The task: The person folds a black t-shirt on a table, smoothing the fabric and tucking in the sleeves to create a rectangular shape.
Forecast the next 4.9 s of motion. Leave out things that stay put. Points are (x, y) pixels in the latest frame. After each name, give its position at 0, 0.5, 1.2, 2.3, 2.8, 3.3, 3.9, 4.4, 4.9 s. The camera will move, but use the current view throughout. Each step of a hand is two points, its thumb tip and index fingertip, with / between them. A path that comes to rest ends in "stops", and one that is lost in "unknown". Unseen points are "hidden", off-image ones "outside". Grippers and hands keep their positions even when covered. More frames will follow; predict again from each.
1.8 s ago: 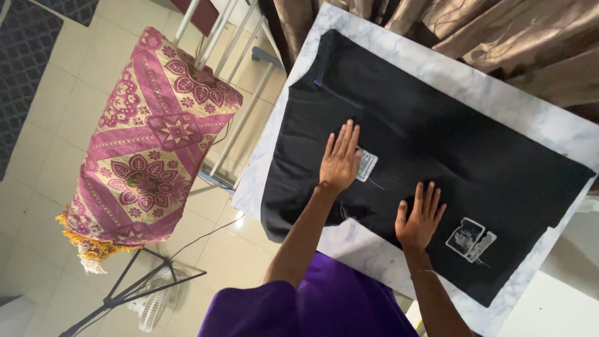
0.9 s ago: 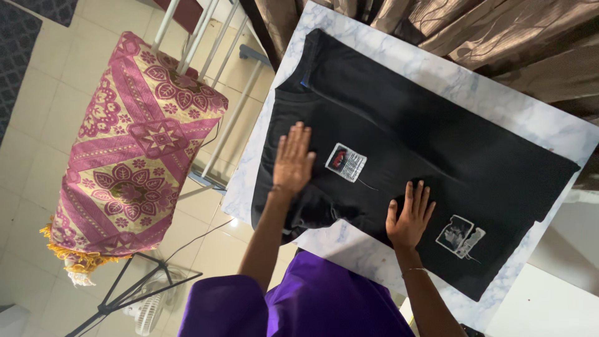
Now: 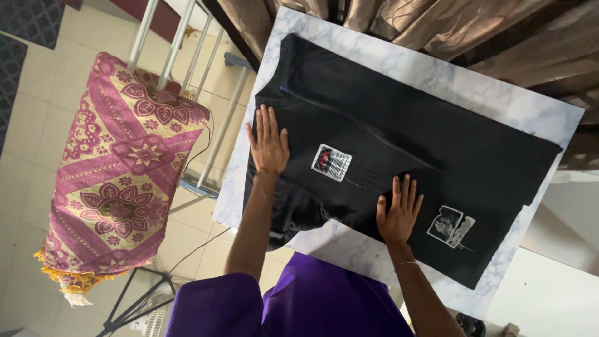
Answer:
black t-shirt: (391, 157) (391, 157) (391, 157) (391, 172) (390, 173) (385, 176) (386, 171) stops
left hand: (284, 129)/(270, 108) (299, 133)/(292, 109) (292, 174)/(284, 152) (255, 232)/(254, 234) (243, 233)/(246, 232) (272, 222)/(262, 211) (285, 200)/(270, 182) (271, 188)/(255, 171) (309, 186)/(303, 165)
right hand: (382, 196)/(397, 178) (382, 197)/(398, 178) (385, 199)/(399, 180) (324, 233)/(334, 223) (311, 233)/(314, 227) (340, 234)/(348, 235) (348, 234)/(373, 211) stops

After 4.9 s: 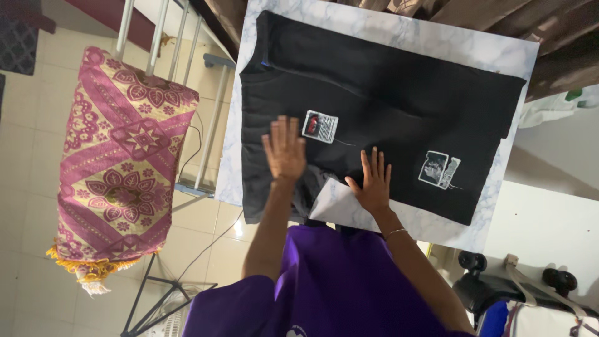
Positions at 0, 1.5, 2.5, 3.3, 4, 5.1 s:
left hand: (302, 139)/(293, 119) (270, 97)/(260, 76) (280, 105)/(268, 85) (299, 122)/(291, 102) (326, 143)/(319, 122) (268, 150)/(250, 137)
right hand: (346, 179)/(365, 152) (342, 130)/(352, 109) (423, 193)/(449, 183) (410, 193)/(432, 179) (353, 167)/(373, 145) (348, 166)/(366, 142)

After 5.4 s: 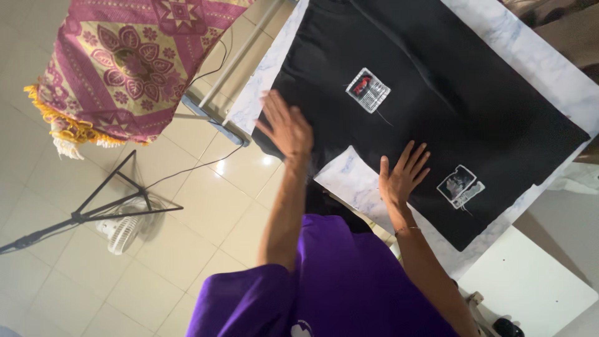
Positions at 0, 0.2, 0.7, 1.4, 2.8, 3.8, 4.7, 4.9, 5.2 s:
left hand: (296, 109)/(277, 90) (332, 123)/(320, 100) (282, 138)/(261, 123) (297, 147)/(282, 129) (347, 170)/(367, 159) (309, 132)/(303, 110) stops
right hand: (384, 158)/(413, 143) (383, 159)/(412, 143) (383, 157)/(413, 142) (382, 160)/(411, 144) (385, 162)/(415, 146) (369, 148)/(375, 121) (390, 151)/(407, 130) (398, 161)/(419, 143) (410, 197)/(430, 182)

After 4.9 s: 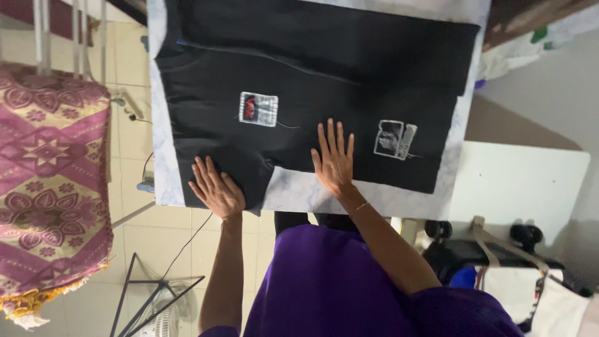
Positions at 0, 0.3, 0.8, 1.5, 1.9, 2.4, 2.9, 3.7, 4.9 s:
black t-shirt: (314, 94) (314, 94) (314, 94) (309, 95) (310, 89) (309, 94) (320, 92) (322, 79) (320, 71)
left hand: (223, 172)/(207, 157) (222, 174)/(206, 158) (208, 186)/(189, 174) (190, 201)/(180, 207) (193, 202)/(190, 212) (175, 203)/(172, 197) (160, 94)/(165, 87) (177, 129)/(173, 125) (233, 105)/(223, 80)
right hand: (312, 150)/(319, 126) (343, 174)/(352, 152) (401, 190)/(425, 177) (258, 205)/(245, 192) (256, 217)/(247, 203) (243, 212)/(238, 207) (262, 121)/(266, 122) (271, 147)/(276, 145) (254, 134)/(251, 113)

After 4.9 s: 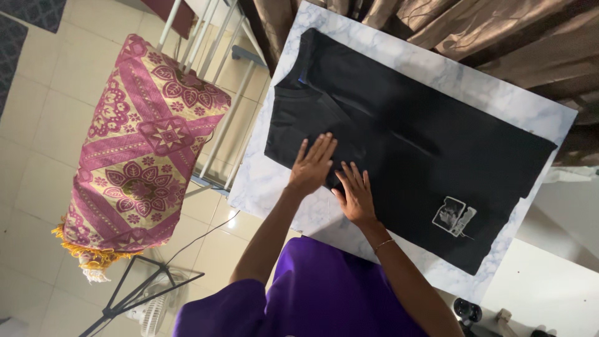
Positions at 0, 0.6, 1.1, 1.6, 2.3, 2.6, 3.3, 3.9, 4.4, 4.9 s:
left hand: (326, 160)/(327, 138) (330, 146)/(329, 122) (329, 141)/(327, 118) (296, 124)/(292, 102) stops
right hand: (333, 190)/(338, 171) (333, 188)/(338, 168) (334, 187)/(338, 169) (308, 164)/(305, 143) (342, 127)/(367, 103) (340, 128)/(364, 101) (341, 127)/(369, 96) (329, 103)/(352, 66) (327, 112)/(345, 82) (341, 142)/(346, 121)

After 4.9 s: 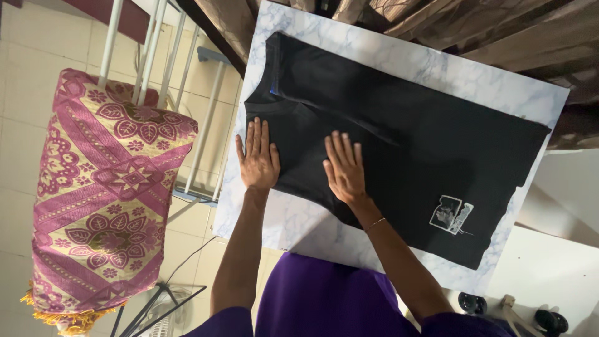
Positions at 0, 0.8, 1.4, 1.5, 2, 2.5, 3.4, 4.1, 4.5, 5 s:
black t-shirt: (389, 148) (389, 148) (389, 148) (389, 148) (389, 148) (389, 148) (388, 153) (391, 165) (383, 169) (398, 164)
left hand: (272, 144)/(264, 121) (272, 145)/(264, 122) (329, 174)/(330, 152) (320, 175)/(322, 152) (278, 163)/(274, 139) (274, 163)/(262, 140) (252, 164)/(232, 161) (246, 177)/(238, 172) (236, 192)/(244, 180) (252, 176)/(245, 169)
right hand: (325, 159)/(327, 136) (359, 169)/(372, 148) (330, 195)/(340, 170) (330, 195)/(341, 170) (342, 200)/(355, 178) (402, 234)/(423, 220) (458, 247)/(465, 254) (477, 259)/(482, 252) (465, 269)/(466, 258) (499, 233)/(504, 238)

